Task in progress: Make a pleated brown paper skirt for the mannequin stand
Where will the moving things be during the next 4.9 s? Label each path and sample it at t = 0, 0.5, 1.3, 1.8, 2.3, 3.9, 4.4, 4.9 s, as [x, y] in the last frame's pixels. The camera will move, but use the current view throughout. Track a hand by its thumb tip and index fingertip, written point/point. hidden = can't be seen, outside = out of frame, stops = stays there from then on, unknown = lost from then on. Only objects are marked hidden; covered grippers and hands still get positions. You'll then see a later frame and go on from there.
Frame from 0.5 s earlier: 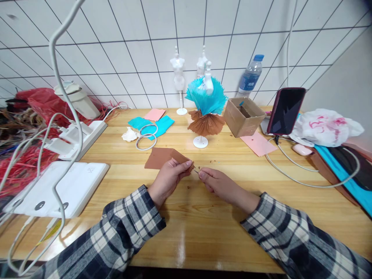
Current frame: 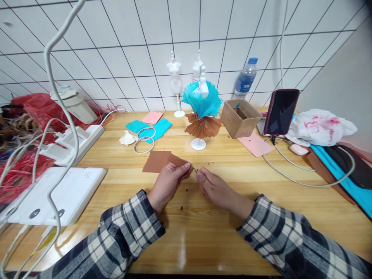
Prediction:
brown paper sheet with zigzag edge: [178, 161] [180, 163] [156, 152] [151, 148] [154, 149] [155, 150] [169, 154] [181, 164]
black thread snips: [196, 171] [197, 171] [202, 169] [198, 170] [223, 152] [240, 155] stops
left hand: [192, 165]/[191, 168] [193, 167]/[192, 169] [168, 150]/[168, 151] [161, 148]/[161, 148] [166, 151]/[166, 152] [167, 151]/[167, 153] [177, 157]/[177, 157] [190, 169]/[186, 171]
right hand: [197, 174]/[201, 184] [197, 173]/[200, 183] [199, 173]/[207, 183] [199, 159]/[192, 169] [225, 158]/[225, 151] [194, 177]/[189, 177] [252, 104]/[248, 98] [214, 154]/[213, 148]

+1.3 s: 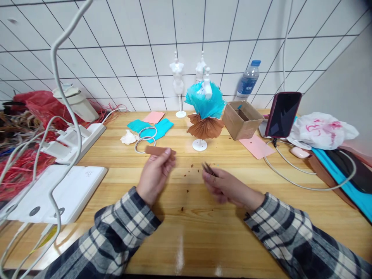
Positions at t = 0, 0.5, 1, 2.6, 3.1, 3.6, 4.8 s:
brown paper sheet with zigzag edge: [159, 152] [154, 148] [157, 149] [158, 150] [171, 154] [183, 164] [199, 169]
black thread snips: [209, 170] [205, 172] [226, 154] [244, 157] stops
left hand: [171, 150]/[171, 151] [164, 148]/[163, 148] [168, 151]/[169, 152] [169, 151]/[169, 153] [179, 157]/[179, 158] [192, 169]/[188, 171] [194, 170]/[193, 181]
right hand: [202, 174]/[209, 183] [202, 160]/[194, 169] [226, 159]/[227, 152] [195, 177]/[191, 178] [255, 106]/[251, 100] [217, 155]/[216, 149] [202, 170]/[204, 170]

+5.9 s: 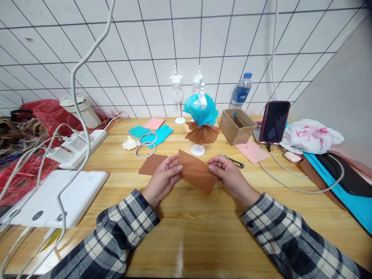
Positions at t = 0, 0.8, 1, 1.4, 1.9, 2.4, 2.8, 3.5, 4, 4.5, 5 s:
brown paper sheet with zigzag edge: [197, 171] [206, 162] [203, 161] [192, 179] [194, 179] [196, 191] [185, 179] [188, 179] [188, 183] stops
black thread snips: [234, 162] [234, 162] [234, 162] [234, 162] [234, 162] [234, 162] [224, 162] [207, 167] [205, 174] [204, 176] [205, 177]
left hand: [182, 168]/[180, 157] [190, 180]/[185, 162] [204, 191]/[204, 169] [189, 176]/[194, 167] [169, 164]/[185, 163] [199, 190]/[202, 189] [186, 177]/[190, 172] [187, 175]/[190, 168] [190, 178]/[194, 170] [191, 181]/[196, 174] [192, 181]/[195, 173]
right hand: [208, 167]/[209, 165] [215, 162]/[218, 156] [204, 175]/[200, 164] [209, 172]/[196, 166] [212, 174]/[205, 162] [209, 169]/[206, 161] [228, 166]/[231, 164] [210, 171]/[208, 178] [208, 169]/[213, 184] [206, 171]/[213, 185] [205, 171]/[213, 185]

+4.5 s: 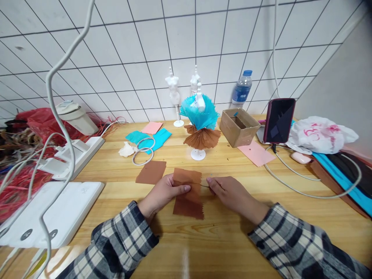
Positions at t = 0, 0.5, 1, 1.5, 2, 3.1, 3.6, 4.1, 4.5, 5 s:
brown paper sheet with zigzag edge: [188, 194] [188, 195] [188, 195] [189, 195] [189, 194] [189, 194] [185, 190] [190, 189] [194, 191] [184, 182]
black thread snips: [205, 186] [206, 187] [207, 187] [207, 188] [207, 187] [207, 187] [205, 181] [209, 189] [216, 180] [212, 181]
left hand: [191, 191]/[196, 182] [192, 191]/[196, 181] [193, 192]/[197, 183] [194, 193]/[197, 183] [193, 192]/[196, 182] [193, 192]/[196, 183] [190, 184]/[193, 175] [186, 179]/[190, 169] [191, 185]/[200, 177] [185, 178]/[187, 167]
right hand: [207, 178]/[215, 194] [207, 179]/[216, 194] [209, 178]/[217, 194] [208, 179]/[217, 195] [209, 178]/[216, 196] [208, 178]/[216, 195] [204, 184]/[205, 194] [200, 197]/[202, 198] [204, 187]/[202, 181] [214, 171]/[213, 187]

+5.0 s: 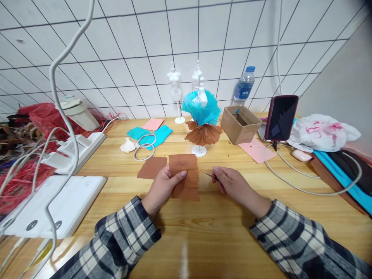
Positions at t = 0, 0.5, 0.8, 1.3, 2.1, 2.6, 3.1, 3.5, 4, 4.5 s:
brown paper sheet with zigzag edge: [185, 177] [190, 184] [191, 184] [190, 183] [186, 175] [170, 162] [195, 183] [190, 182] stops
black thread snips: [212, 176] [210, 179] [209, 180] [212, 176] [225, 166] [226, 182] [241, 157] [232, 158] [240, 162] [240, 162]
left hand: [186, 173]/[188, 163] [194, 183]/[196, 171] [194, 183]/[194, 169] [194, 182]/[195, 166] [187, 178]/[183, 156] [169, 163]/[162, 146] [189, 181]/[181, 155] [183, 178]/[181, 159] [170, 175]/[173, 173] [165, 166]/[168, 162]
right hand: [214, 166]/[213, 182] [211, 171]/[216, 187] [211, 171]/[216, 188] [215, 168]/[219, 183] [228, 163]/[228, 168] [215, 169]/[208, 175] [240, 148]/[235, 152] [227, 161]/[224, 156] [201, 205]/[200, 199] [204, 197]/[203, 196]

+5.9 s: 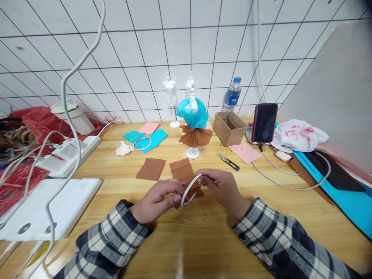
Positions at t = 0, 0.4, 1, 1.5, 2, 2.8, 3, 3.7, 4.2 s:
thin white tape roll: [192, 190] [182, 176] [183, 176] [181, 175] [148, 154] [152, 167] stops
short white tape strip: hidden hidden hidden [191, 186] [195, 181] [195, 183] [193, 181] [190, 174] [190, 178]
left hand: [181, 196]/[189, 203] [185, 192]/[187, 192] [186, 192]/[187, 192] [182, 187]/[185, 190] [152, 162]/[155, 163] [192, 187]/[191, 196] [190, 184]/[189, 193] [186, 185]/[197, 181] [188, 188]/[191, 189]
right hand: [201, 177]/[194, 178] [200, 181]/[196, 168] [194, 184]/[204, 184] [199, 185]/[204, 175] [203, 189]/[207, 185] [199, 179]/[201, 167] [197, 180]/[201, 166] [197, 184]/[192, 183] [192, 185]/[190, 186]

